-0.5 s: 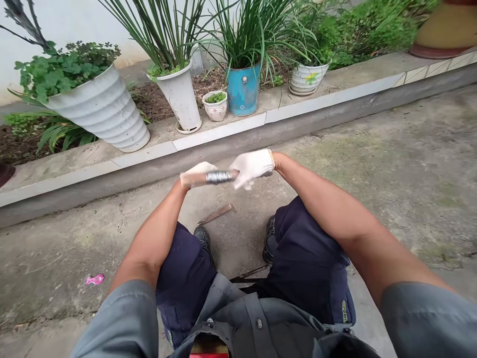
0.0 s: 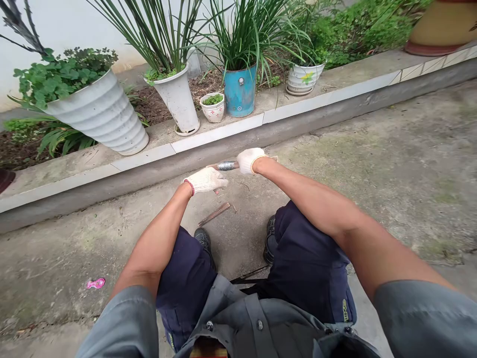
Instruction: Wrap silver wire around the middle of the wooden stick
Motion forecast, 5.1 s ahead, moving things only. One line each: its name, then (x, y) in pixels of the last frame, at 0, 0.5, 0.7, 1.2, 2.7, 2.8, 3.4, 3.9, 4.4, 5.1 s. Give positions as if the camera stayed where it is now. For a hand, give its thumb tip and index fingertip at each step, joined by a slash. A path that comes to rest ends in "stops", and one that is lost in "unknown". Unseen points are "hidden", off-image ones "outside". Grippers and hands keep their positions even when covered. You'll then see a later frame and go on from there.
wooden stick with thick silver wire coil: (227, 177) (226, 176) (228, 181) hidden (245, 168) (237, 162) (239, 194) (232, 160) (233, 190) (232, 152)
thin silver wire strand: (228, 172) (220, 179) (222, 182) (231, 180) (230, 175) (227, 173) (227, 186) (225, 172) (224, 187) (226, 167)

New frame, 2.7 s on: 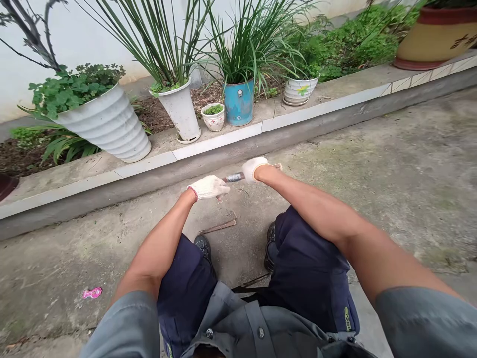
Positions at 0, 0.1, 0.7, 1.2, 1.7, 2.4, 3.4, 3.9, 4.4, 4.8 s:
wooden stick with thick silver wire coil: (245, 175) (237, 169) (239, 200) (233, 167) (233, 196) (232, 159) (231, 167) (241, 200) (235, 172) (230, 168)
thin silver wire strand: (230, 181) (228, 180) (228, 192) (225, 179) (224, 193) (227, 174) (227, 178) (230, 195) (227, 181) (225, 177)
left hand: (229, 190)/(221, 198) (230, 192)/(221, 200) (220, 186)/(214, 194) (227, 190)/(219, 200) (222, 186)/(217, 193) (226, 192)/(219, 199) (229, 192)/(223, 200) (225, 187)/(219, 195) (228, 190)/(222, 198) (228, 190)/(220, 196)
right hand: (250, 182)/(248, 177) (241, 179)/(244, 175) (250, 208)/(253, 201) (236, 177)/(241, 174) (244, 207)/(245, 198) (230, 172)/(237, 171) (232, 179)/(238, 177) (248, 205)/(254, 199) (240, 184)/(242, 178) (227, 182)/(236, 179)

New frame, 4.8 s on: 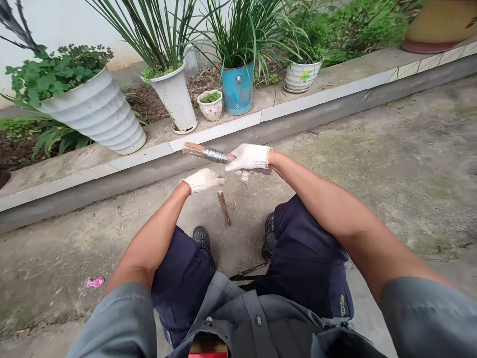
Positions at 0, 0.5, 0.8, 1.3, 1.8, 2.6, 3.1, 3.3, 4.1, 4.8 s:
wooden stick with thick silver wire coil: (227, 159) (227, 160) (245, 157) (232, 180) hidden (233, 178) (228, 205) stops
plain flat wooden stick: (224, 208) (232, 210) (236, 215) (223, 220) (229, 211) (228, 250) (211, 207) (214, 212) (215, 174) (209, 149)
thin silver wire strand: (222, 169) (225, 182) (229, 185) (222, 195) (217, 190) (244, 209) (238, 192) (242, 211) (233, 198) (225, 189)
left hand: (225, 182)/(217, 188) (241, 210)/(238, 197) (249, 216)/(240, 202) (214, 226)/(210, 219) (241, 219)/(229, 202) (235, 265)/(236, 258) (227, 214)/(221, 216) (227, 218)/(224, 217) (134, 142)/(147, 140) (215, 146)/(222, 155)
right hand: (224, 174)/(233, 171) (215, 181)/(231, 176) (221, 178)/(236, 176) (222, 186)/(234, 180) (213, 182)/(230, 177) (238, 183)/(244, 182) (232, 159)/(233, 151) (234, 194)/(228, 178) (228, 187)/(234, 182) (212, 167)/(221, 177)

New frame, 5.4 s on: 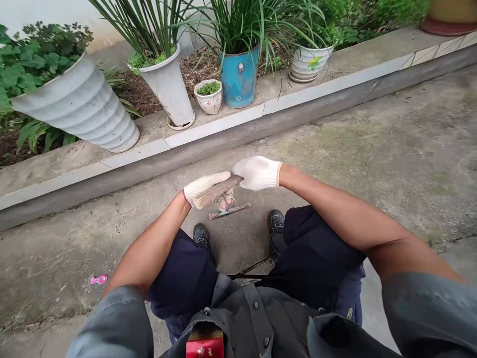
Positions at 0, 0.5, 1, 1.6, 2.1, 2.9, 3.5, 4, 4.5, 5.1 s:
plain flat wooden stick: (233, 182) (238, 167) (241, 161) (238, 171) (251, 144) (246, 149) (243, 197) (255, 154) (254, 200) (259, 157)
thin silver wire strand: (227, 196) (228, 183) (235, 178) (230, 181) (231, 166) (233, 166) (231, 188) (240, 173) (240, 188) (242, 176)
left hand: (230, 174)/(237, 187) (223, 180)/(228, 178) (229, 182)/(228, 186) (230, 179)/(229, 185) (226, 178)/(228, 182) (233, 180)/(230, 189) (225, 178)/(225, 184) (242, 189)/(238, 198) (236, 188)/(232, 196) (239, 192)/(241, 197)
right hand: (242, 182)/(240, 181) (240, 179)/(243, 173) (238, 170)/(242, 167) (237, 185)/(242, 181) (244, 152)/(246, 147) (238, 157)/(243, 155) (247, 206)/(248, 200) (249, 161)/(251, 157) (258, 213)/(261, 205) (257, 164)/(254, 161)

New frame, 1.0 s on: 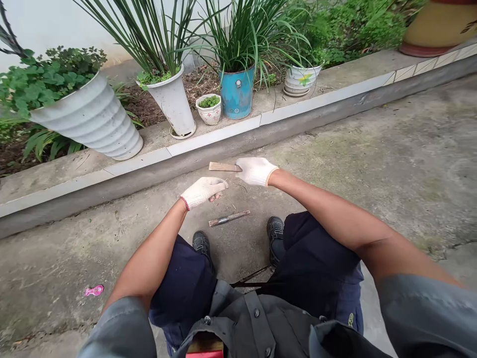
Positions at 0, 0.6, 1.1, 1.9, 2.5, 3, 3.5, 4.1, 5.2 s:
plain flat wooden stick: (240, 168) (237, 177) (249, 153) (244, 157) (243, 203) (253, 162) (252, 205) (257, 164) (255, 177)
thin silver wire strand: (234, 184) (230, 186) (231, 172) (232, 172) (230, 193) (240, 179) (240, 193) (241, 182) (236, 190)
left hand: (229, 187)/(228, 192) (230, 185)/(229, 191) (225, 184)/(228, 188) (233, 185)/(230, 195) (225, 184)/(225, 190) (241, 194)/(238, 203) (235, 193)/(232, 201) (239, 197)/(240, 202) (231, 194)/(233, 200)
right hand: (237, 177)/(241, 174) (237, 190)/(241, 187) (243, 160)/(244, 155) (237, 164)/(242, 162) (246, 211)/(247, 205) (248, 168)/(250, 165) (256, 217)/(260, 210) (255, 171)/(252, 168) (259, 184)/(256, 181)

